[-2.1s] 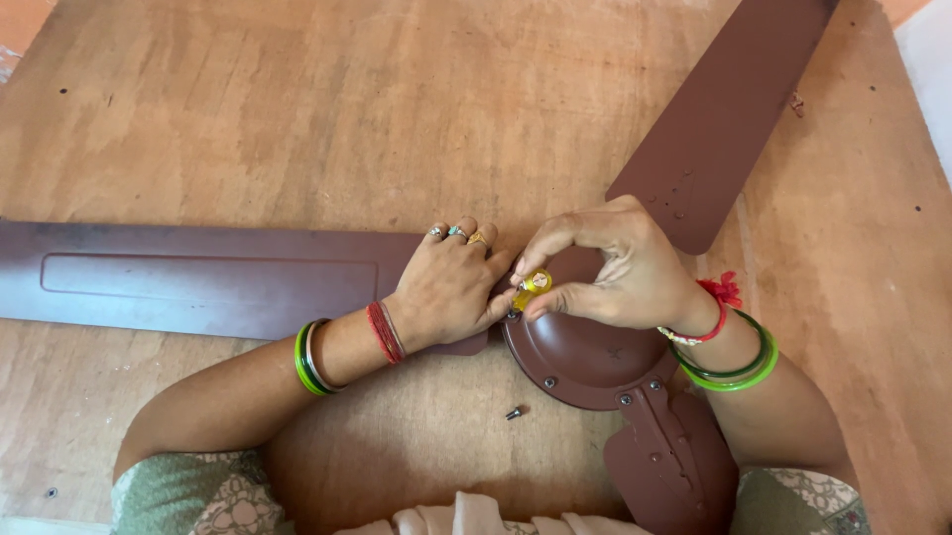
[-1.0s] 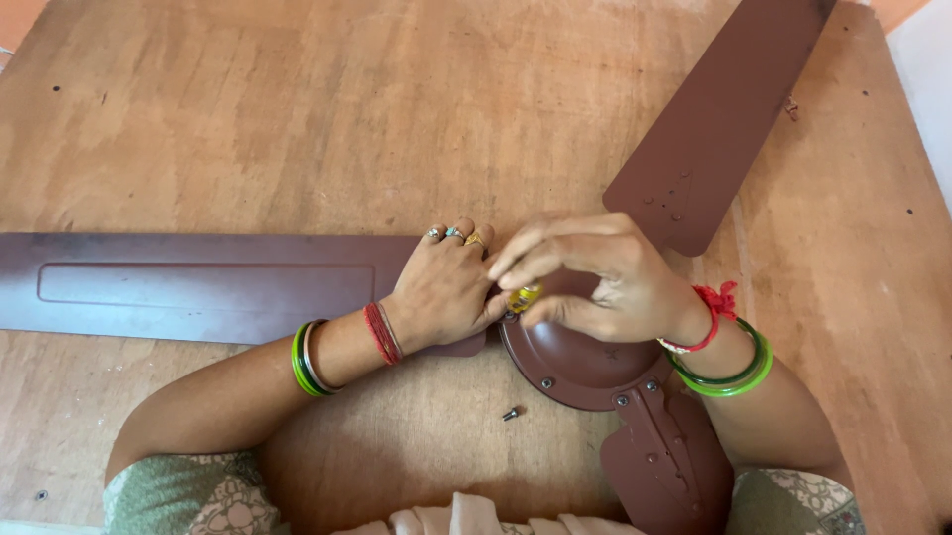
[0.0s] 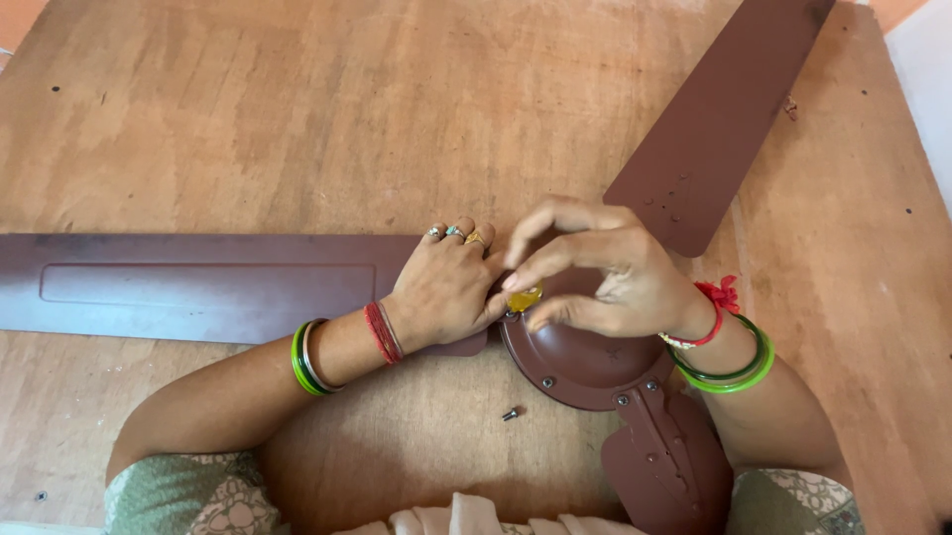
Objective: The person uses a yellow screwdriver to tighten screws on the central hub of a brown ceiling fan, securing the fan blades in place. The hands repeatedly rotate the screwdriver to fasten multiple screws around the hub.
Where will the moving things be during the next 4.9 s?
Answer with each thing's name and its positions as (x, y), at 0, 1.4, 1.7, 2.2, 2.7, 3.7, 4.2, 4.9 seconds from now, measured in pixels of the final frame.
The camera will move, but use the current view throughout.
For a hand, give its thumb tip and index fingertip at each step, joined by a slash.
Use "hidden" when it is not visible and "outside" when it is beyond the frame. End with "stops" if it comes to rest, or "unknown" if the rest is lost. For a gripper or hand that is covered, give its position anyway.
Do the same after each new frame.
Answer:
yellow screwdriver: (522, 300) (526, 292) (530, 288) (525, 288) (525, 280) stops
left hand: (510, 296)/(498, 264) (510, 280)/(502, 272) stops
right hand: (530, 318)/(520, 287) (543, 302)/(531, 281) (543, 297)/(541, 278) (535, 290)/(536, 274) (532, 277)/(524, 262) (538, 295)/(525, 252) (540, 281)/(539, 257) (542, 288)/(538, 260)

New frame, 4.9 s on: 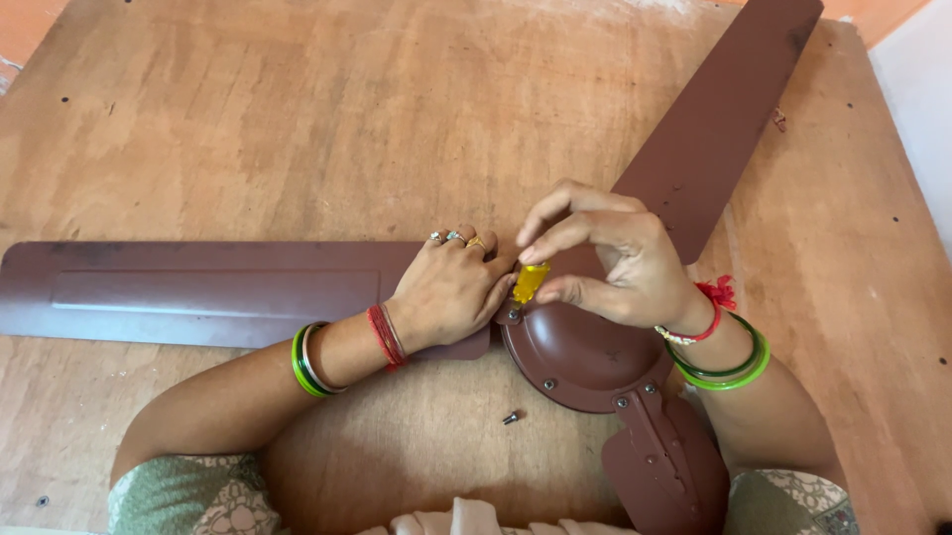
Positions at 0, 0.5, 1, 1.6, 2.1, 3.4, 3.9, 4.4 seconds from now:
yellow screwdriver: (528, 284) (527, 280) (532, 283) (533, 285) (538, 275) (547, 275) stops
left hand: (512, 282)/(500, 274) (511, 282)/(499, 275) (512, 281)/(497, 275) (509, 281)/(500, 266) (473, 450)/(486, 380) outside outside outside
right hand: (540, 291)/(536, 264) (539, 271)/(534, 257) (533, 295)/(532, 257) (525, 309)/(492, 264) (536, 274)/(504, 248) (542, 272)/(516, 250) stops

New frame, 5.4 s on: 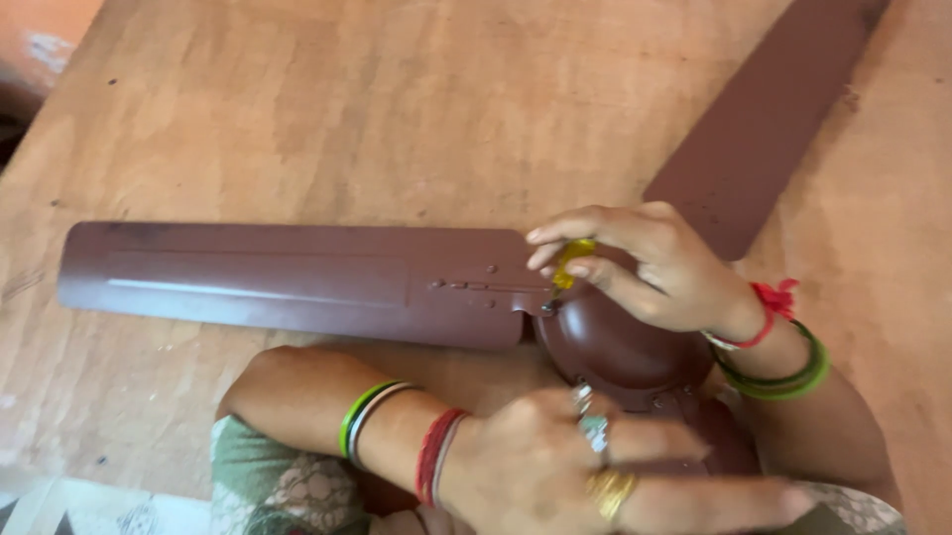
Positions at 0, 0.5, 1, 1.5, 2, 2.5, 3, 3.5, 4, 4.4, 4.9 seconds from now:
yellow screwdriver: (571, 265) (561, 257) (567, 276) (551, 288) (559, 275) (560, 271) (564, 272) (580, 260) (556, 258) (550, 250) (571, 251)
brown fan blade: (293, 279) (293, 279) (271, 277) (270, 285) (270, 300) stops
left hand: (661, 515)/(758, 508) (521, 193)/(514, 162) (532, 337)/(529, 254) (535, 332)/(532, 264) (537, 330)/(525, 252) (537, 327)/(526, 246) (535, 331)/(532, 244) (551, 289)/(546, 281) (542, 293)/(547, 283) (556, 298)/(544, 287) (558, 301)/(540, 290)
right hand: (568, 259)/(538, 231) (565, 260)/(555, 226) (574, 292)/(574, 262) (555, 298)/(547, 273) (567, 279)/(549, 260) (573, 266)/(552, 253) (557, 291)/(546, 250) (553, 309)/(558, 250) (564, 252)/(545, 234) (563, 276)/(540, 219) (548, 281)/(556, 229)

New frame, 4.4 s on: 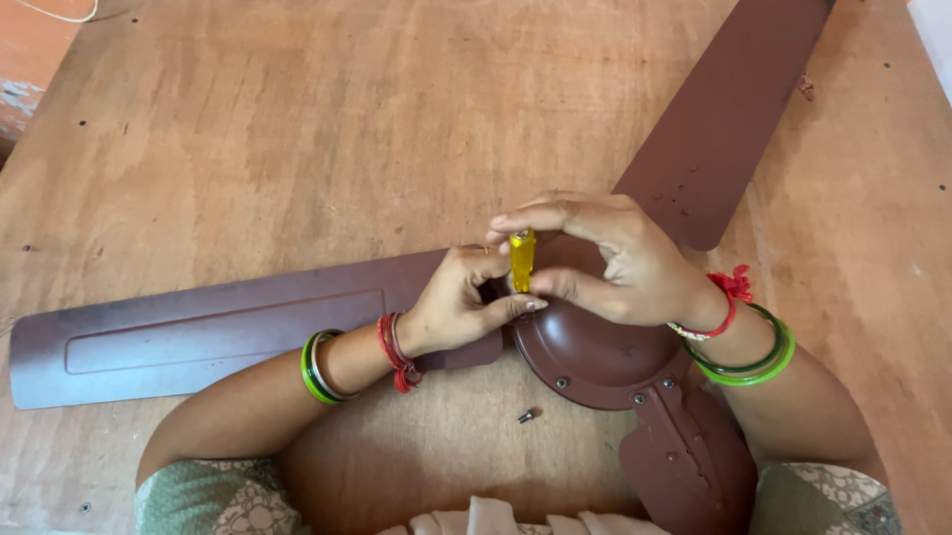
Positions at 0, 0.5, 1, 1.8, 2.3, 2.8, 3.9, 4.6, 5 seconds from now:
yellow screwdriver: (522, 262) (543, 262) (544, 272) (539, 273) (530, 274) (537, 272) (527, 278) stops
left hand: (538, 309)/(526, 298) (539, 311)/(522, 301) (534, 312)/(529, 303) (534, 315)/(533, 303) (533, 312)/(519, 300) (531, 312)/(530, 302) (531, 312)/(525, 300) (530, 313)/(520, 295) (530, 316)/(507, 308)
right hand: (537, 286)/(510, 233) (524, 292)/(528, 241) (535, 300)/(535, 259) (537, 297)/(534, 259) (540, 270)/(503, 247) (529, 298)/(517, 252) (532, 285)/(501, 262) (533, 291)/(482, 259) (523, 302)/(503, 277)

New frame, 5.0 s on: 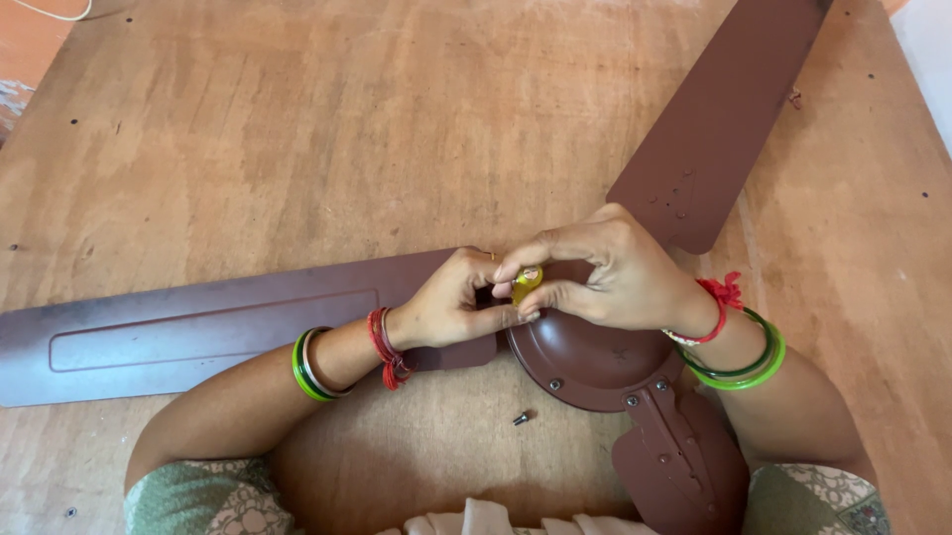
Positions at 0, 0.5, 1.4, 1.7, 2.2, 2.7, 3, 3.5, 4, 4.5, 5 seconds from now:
yellow screwdriver: (525, 284) (517, 277) (522, 274) (525, 274) (524, 276) (521, 275) (521, 275) (517, 260) (522, 267) (522, 272) (521, 276)
left hand: (528, 318)/(505, 310) (524, 314)/(539, 275) (530, 315)/(528, 309) (531, 313)/(528, 306) (529, 314)/(530, 303) (531, 317)/(519, 304) (530, 318)/(521, 306) (531, 314)/(531, 306) (530, 317)/(530, 313) (530, 316)/(525, 307) (530, 321)/(518, 305)
right hand: (523, 304)/(503, 278) (514, 310)/(487, 248) (517, 293)/(511, 261) (522, 278)/(497, 252) (524, 276)/(489, 247) (522, 275)/(478, 241) (525, 279)/(500, 262) (516, 275)/(493, 236) (517, 288)/(513, 253) (523, 275)/(498, 250) (524, 275)/(484, 249)

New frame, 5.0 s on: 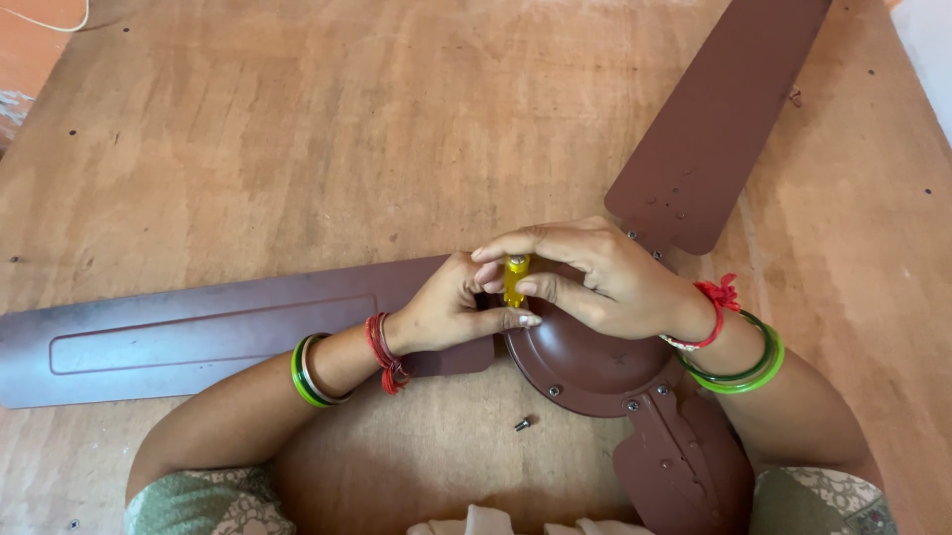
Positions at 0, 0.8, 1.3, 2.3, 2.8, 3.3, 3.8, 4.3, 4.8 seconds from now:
left hand: (528, 324)/(516, 309) (528, 321)/(504, 311) (524, 322)/(530, 305) (525, 320)/(496, 314) (524, 324)/(525, 311) (527, 321)/(517, 313) (528, 320)/(506, 313) (524, 320)/(517, 315) (521, 322)/(521, 315)
right hand: (520, 280)/(479, 254) (522, 291)/(491, 273) (506, 303)/(493, 266) (516, 287)/(471, 258) (516, 291)/(489, 269) (522, 289)/(486, 275) (521, 285)/(479, 270) (516, 289)/(493, 268) (517, 277)/(472, 246)

